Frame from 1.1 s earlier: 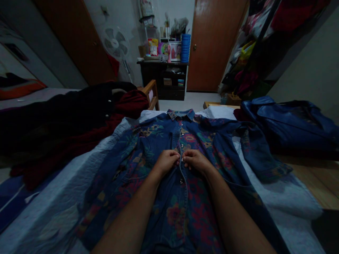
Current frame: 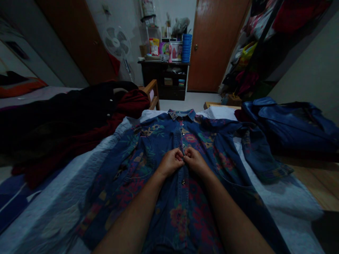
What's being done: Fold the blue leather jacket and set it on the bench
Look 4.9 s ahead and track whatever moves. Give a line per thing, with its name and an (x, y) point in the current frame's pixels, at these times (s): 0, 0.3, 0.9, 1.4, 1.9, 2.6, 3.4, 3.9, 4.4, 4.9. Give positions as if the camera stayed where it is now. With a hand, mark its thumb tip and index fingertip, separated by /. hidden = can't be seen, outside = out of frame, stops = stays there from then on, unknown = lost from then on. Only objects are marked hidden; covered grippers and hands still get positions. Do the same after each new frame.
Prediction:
left hand: (184, 163)/(183, 158) (183, 162)/(181, 162) (183, 160)/(181, 162) (183, 160)/(181, 161) (181, 156)/(183, 155) (185, 149)/(179, 147) (180, 149)/(179, 147) (179, 145)/(179, 148) (179, 146)/(180, 147) (180, 146)/(181, 145)
right hand: (184, 158)/(185, 156) (185, 158)/(185, 155) (185, 157)/(185, 154) (185, 159)/(185, 154) (187, 154)/(184, 151) (189, 153)/(182, 147) (185, 147)/(182, 146) (185, 146)/(183, 145) stops

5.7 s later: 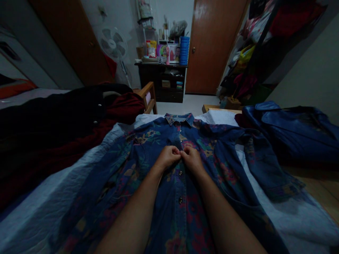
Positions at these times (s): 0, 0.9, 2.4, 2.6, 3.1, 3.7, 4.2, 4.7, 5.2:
pink smartphone: hidden hidden hidden hidden (86, 235) (86, 235) (92, 229) (91, 228) (75, 233)
left hand: (181, 157)/(179, 156) (180, 155)/(179, 157) (109, 205)/(109, 182) (111, 199)/(118, 183) (150, 198)/(152, 188) (101, 221)/(99, 204) (107, 222)/(106, 202) (103, 214)/(107, 198) (84, 216)/(100, 196)

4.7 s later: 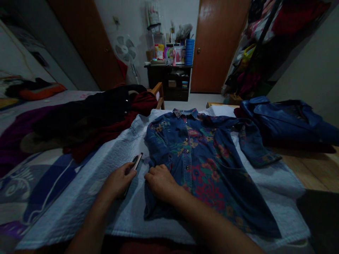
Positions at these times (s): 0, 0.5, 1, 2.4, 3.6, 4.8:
pink smartphone: (131, 174) (125, 172) stops
left hand: (136, 170)/(136, 164) (126, 168)/(133, 160) (126, 168)/(130, 158) stops
right hand: (147, 182)/(148, 182) (132, 211)/(126, 212) (125, 220)/(119, 217) (119, 222)/(116, 215) (118, 223)/(114, 216) (124, 215)/(120, 206)

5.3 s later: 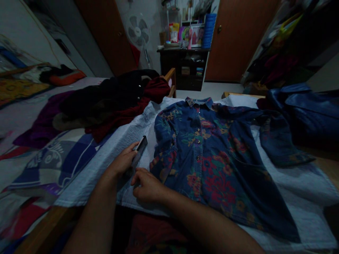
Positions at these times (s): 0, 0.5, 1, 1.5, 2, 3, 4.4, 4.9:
pink smartphone: (137, 156) (138, 154) (144, 157) (144, 157) (144, 157) (144, 157) (140, 152) (139, 151)
left hand: (138, 153)/(143, 143) (141, 151)/(144, 143) (150, 157)/(150, 147) (150, 159)/(150, 149) (148, 161)/(149, 151) (149, 161)/(148, 151) (141, 153)/(144, 148) (139, 153)/(142, 149)
right hand: (136, 193)/(133, 186) (142, 184)/(139, 175) (168, 177)/(165, 168) (201, 158)/(199, 152) (209, 153)/(206, 150) stops

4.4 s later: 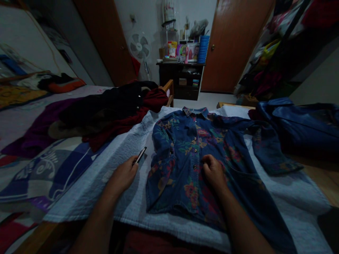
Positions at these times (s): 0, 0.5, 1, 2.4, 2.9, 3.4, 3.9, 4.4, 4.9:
left hand: (138, 163)/(141, 157) (136, 163)/(138, 158) (133, 161)/(134, 153) (131, 161)/(136, 157) (130, 160)/(133, 152) (130, 161)/(135, 153) (131, 163)/(136, 154) (131, 162)/(137, 153) (135, 163)/(139, 154)
right hand: (206, 164)/(202, 160) (206, 164)/(202, 160) (206, 164)/(202, 160) (154, 178)/(150, 172) (140, 177)/(136, 170) (135, 177)/(136, 166) (133, 176)/(136, 165) unknown

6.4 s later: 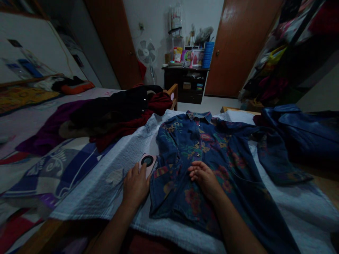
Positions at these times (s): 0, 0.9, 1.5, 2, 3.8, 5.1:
pink smartphone: (143, 171) (136, 166) (134, 167) hidden hidden (134, 168)
left hand: (148, 173)/(145, 164) (137, 164)/(141, 160) (137, 164)/(141, 158) unknown
right hand: (194, 171)/(194, 164) (145, 195)/(141, 180) (130, 195)/(135, 181) (127, 204)/(129, 184) (123, 207)/(129, 184) (124, 205)/(129, 184)

